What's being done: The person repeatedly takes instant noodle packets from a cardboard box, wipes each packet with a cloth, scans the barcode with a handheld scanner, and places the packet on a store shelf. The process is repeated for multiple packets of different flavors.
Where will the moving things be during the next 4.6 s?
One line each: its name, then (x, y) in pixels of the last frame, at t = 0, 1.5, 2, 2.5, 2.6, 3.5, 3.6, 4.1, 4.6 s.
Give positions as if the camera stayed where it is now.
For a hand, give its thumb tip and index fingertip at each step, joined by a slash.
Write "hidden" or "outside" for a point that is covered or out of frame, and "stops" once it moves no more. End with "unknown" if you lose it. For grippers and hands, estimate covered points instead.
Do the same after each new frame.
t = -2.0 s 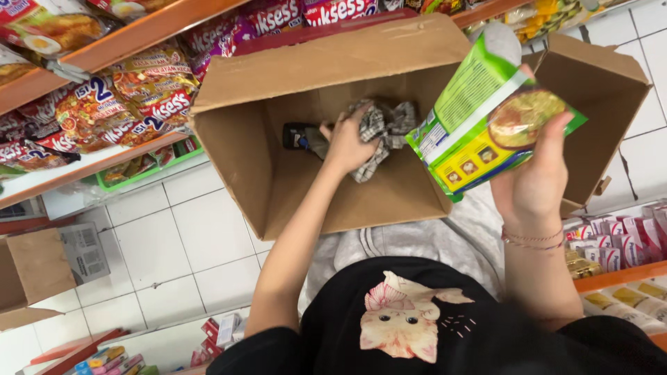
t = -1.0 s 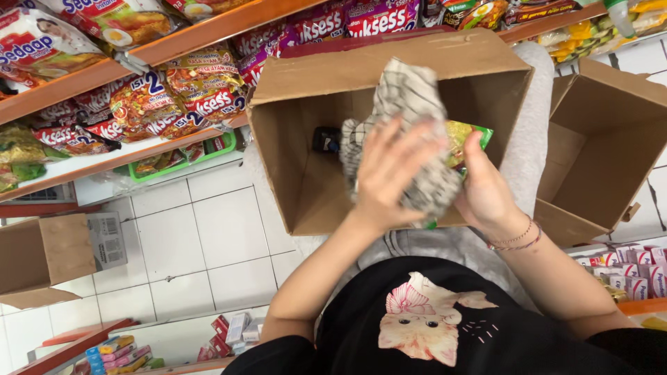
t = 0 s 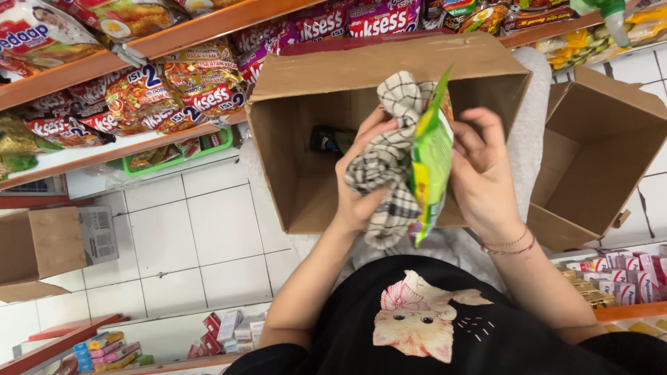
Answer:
green and yellow Mie Sedaap soto noodle packet: (432, 156) (431, 172) (466, 146) (473, 134) (473, 131) (494, 89) (492, 89) (519, 88) (616, 48)
checkered cloth: (391, 161) (414, 174) stops
black handheld barcode scanner: (329, 140) (329, 140) (329, 140) (330, 147) (325, 150) (466, 221) (482, 228) (427, 166) (452, 62)
left hand: (391, 187)/(394, 125) (402, 191)/(399, 143) (364, 156)/(365, 156) (373, 166)/(349, 141) (367, 168)/(334, 134) (435, 259)/(429, 220) (445, 265)/(440, 221) (430, 213)/(424, 176) (429, 164)/(454, 95)
right hand: (450, 156)/(463, 113) (429, 218)/(457, 130) (493, 166)/(523, 132) (496, 159)/(531, 128) (499, 156)/(533, 126) (528, 111)/(573, 67) (526, 109)/(569, 67) (526, 135)/(600, 94) (575, 126)/outside

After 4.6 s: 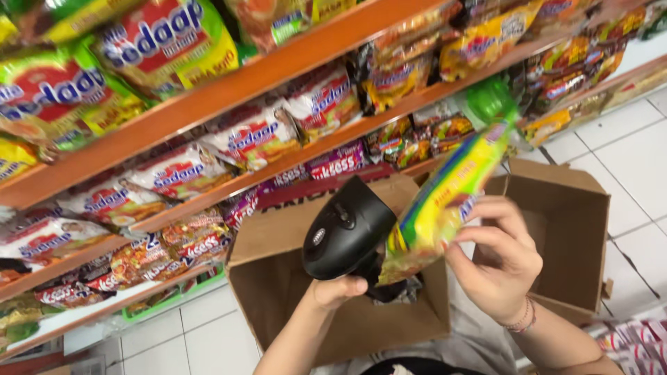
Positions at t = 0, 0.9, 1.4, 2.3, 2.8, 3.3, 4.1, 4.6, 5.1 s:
green and yellow Mie Sedaap soto noodle packet: (446, 203) (403, 50) (233, 54) outside outside outside outside outside outside
black handheld barcode scanner: (348, 231) (311, 133) (144, 210) outside outside outside outside outside outside
left hand: (362, 286)/(372, 231) (344, 199)/(338, 165) (201, 154)/(141, 138) outside outside outside outside outside (63, 168)/outside
right hand: (446, 248)/(479, 210) (422, 107)/(491, 2) (297, 121)/(312, 67) (89, 135)/(7, 84) (32, 95)/outside (24, 100)/outside (7, 91)/outside outside (98, 63)/(49, 76)

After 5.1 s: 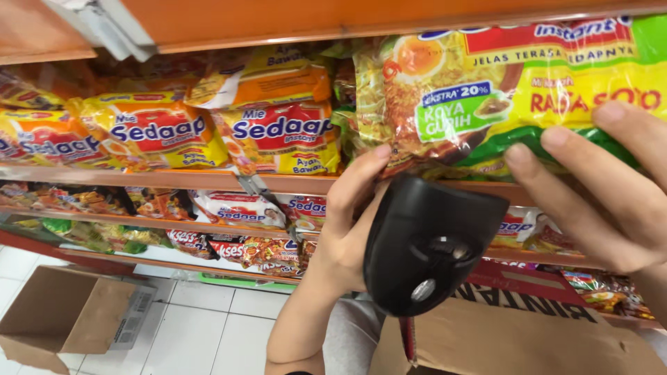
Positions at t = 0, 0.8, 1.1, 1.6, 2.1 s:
green and yellow Mie Sedaap soto noodle packet: (505, 81) (574, 43) (565, 35) (566, 54) (559, 80)
black handheld barcode scanner: (429, 245) (494, 159) (511, 150) (502, 174) (467, 232)
left hand: (431, 222)/(412, 172) (480, 210)/(458, 97) (487, 221)/(472, 88) (483, 228)/(481, 115) (468, 282)/(453, 196)
right hand: (544, 155)/(518, 161) (591, 119)/(575, 88) (600, 101)/(623, 50) (580, 146)/(581, 99) (584, 241)/(584, 206)

